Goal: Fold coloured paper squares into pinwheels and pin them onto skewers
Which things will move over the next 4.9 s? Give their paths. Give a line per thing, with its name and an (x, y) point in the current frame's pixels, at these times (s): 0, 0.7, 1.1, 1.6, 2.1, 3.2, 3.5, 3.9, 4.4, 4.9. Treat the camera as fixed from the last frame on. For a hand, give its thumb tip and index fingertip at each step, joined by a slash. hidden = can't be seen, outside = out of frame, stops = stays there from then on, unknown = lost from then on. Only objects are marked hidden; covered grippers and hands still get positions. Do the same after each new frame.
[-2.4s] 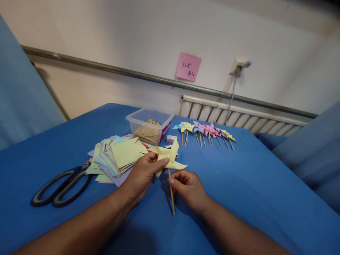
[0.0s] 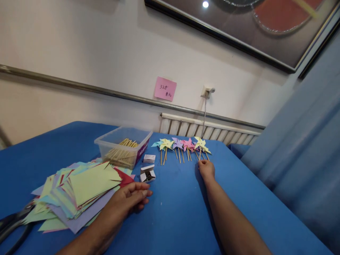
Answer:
yellow paper square with diagonal cuts: (95, 181) (95, 181) (95, 181) (95, 181) (95, 181) (95, 181) (95, 181) (95, 181) (105, 184) (105, 183)
left hand: (151, 188)/(150, 188) (154, 193)/(151, 193) (154, 194)/(152, 195) (155, 197)/(153, 197) (157, 210)/(156, 207) (148, 214)/(149, 219) unknown

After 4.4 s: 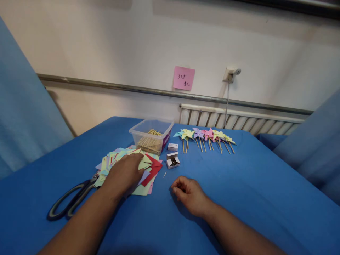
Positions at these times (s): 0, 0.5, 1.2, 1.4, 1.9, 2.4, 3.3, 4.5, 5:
yellow paper square with diagonal cuts: (142, 159) (142, 159) (140, 150) (158, 158) (182, 171) (181, 171) (181, 172) (167, 172) (171, 174)
left hand: (142, 169)/(144, 162) (141, 167)/(143, 163) (134, 148)/(135, 145) (152, 154)/(148, 151) (175, 170)/(170, 169) (173, 167)/(165, 174) (168, 162)/(175, 167) (171, 169)/(173, 163) (173, 169)/(176, 164)
right hand: (174, 190)/(172, 191) (174, 190)/(172, 192) (174, 189)/(172, 192) (173, 186)/(172, 188) (179, 175)/(175, 171) (179, 175)/(176, 174) (179, 175)/(176, 175) (183, 180)/(183, 168) (176, 184)/(175, 186)

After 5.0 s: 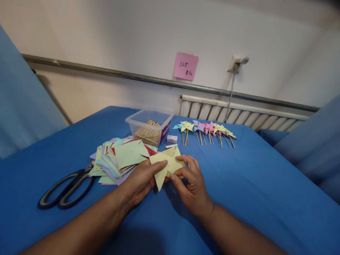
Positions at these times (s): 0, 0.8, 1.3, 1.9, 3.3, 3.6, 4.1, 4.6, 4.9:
yellow paper square with diagonal cuts: (167, 166) (170, 167) (171, 167) (171, 167) (176, 171) (178, 171) (166, 160) (171, 165) (173, 167)
left hand: (170, 161)/(174, 156) (178, 171)/(179, 162) (177, 169)/(178, 161) (177, 170)/(178, 160) (177, 170)/(179, 169) (179, 170)/(182, 165) (167, 161)/(169, 155) (172, 166)/(174, 160) (174, 168)/(175, 165)
right hand: (174, 177)/(172, 178) (176, 173)/(178, 179) (176, 172)/(178, 179) (176, 172)/(177, 179) (178, 166)/(183, 163) (179, 165)/(185, 162) (181, 171)/(185, 153) (175, 173)/(177, 177) (176, 172)/(180, 177)

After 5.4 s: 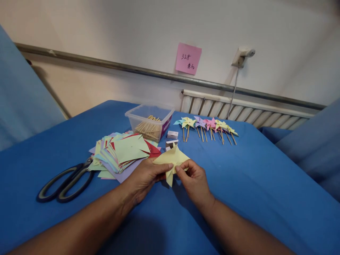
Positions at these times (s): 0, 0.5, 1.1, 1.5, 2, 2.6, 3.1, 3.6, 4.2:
yellow paper square with diagonal cuts: (174, 164) (173, 164) (174, 174) (174, 175) (175, 174) (175, 175) (182, 162) (180, 164) (166, 155)
left hand: (175, 165)/(176, 162) (175, 166)/(176, 163) (177, 178)/(179, 175) (177, 178)/(178, 176) (175, 175)/(173, 178) (175, 177)/(171, 180) (181, 164)/(183, 162) (181, 166)/(183, 165) (164, 156)/(166, 148)
right hand: (176, 168)/(180, 173) (176, 168)/(179, 172) (174, 171)/(177, 162) (174, 172)/(177, 163) (176, 168)/(178, 163) (173, 172)/(178, 163) (185, 158)/(191, 154) (182, 160)/(187, 156) (175, 174)/(178, 156)

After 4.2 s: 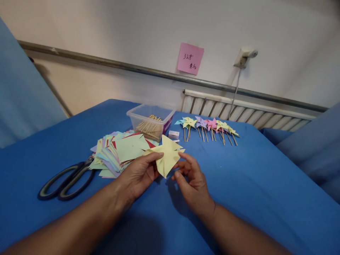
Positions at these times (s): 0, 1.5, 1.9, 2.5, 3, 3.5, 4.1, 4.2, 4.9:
yellow paper square with diagonal cuts: (167, 154) (175, 164) (175, 164) (175, 164) (175, 164) (175, 177) (177, 169) (178, 166) (169, 159)
left hand: (165, 155)/(167, 148) (176, 164)/(178, 164) (177, 165)/(180, 163) (177, 165)/(178, 167) (176, 166)/(178, 165) (179, 179)/(181, 176) (177, 166)/(174, 161) (178, 164)/(176, 161) (171, 158)/(174, 156)
right hand: (176, 174)/(179, 155) (177, 168)/(182, 172) (177, 168)/(182, 172) (178, 169)/(182, 174) (180, 166)/(186, 158) (174, 173)/(177, 166) (178, 166)/(181, 161) (181, 163)/(184, 159) (178, 170)/(184, 151)

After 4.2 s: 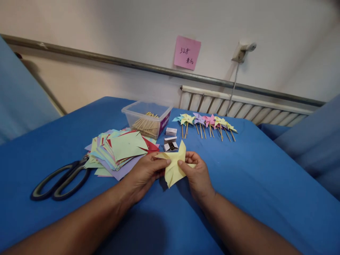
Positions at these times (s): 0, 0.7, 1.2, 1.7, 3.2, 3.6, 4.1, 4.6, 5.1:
yellow paper square with diagonal cuts: (175, 164) (166, 156) (170, 159) (171, 159) (172, 165) (171, 165) (170, 165) (162, 153) (154, 148)
left hand: (174, 161)/(173, 159) (168, 155)/(170, 153) (172, 160)/(174, 159) (173, 161)/(174, 161) (175, 166)/(172, 167) (174, 168)/(171, 166) (173, 167)/(172, 165) (163, 154)/(162, 154) (158, 149)/(156, 149)
right hand: (178, 161)/(181, 156) (175, 167)/(181, 148) (175, 163)/(176, 167) (175, 164)/(178, 169) (172, 163)/(177, 157) (171, 165)/(175, 158) (169, 164)/(174, 159) (175, 152)/(172, 152) (170, 149)/(168, 148)

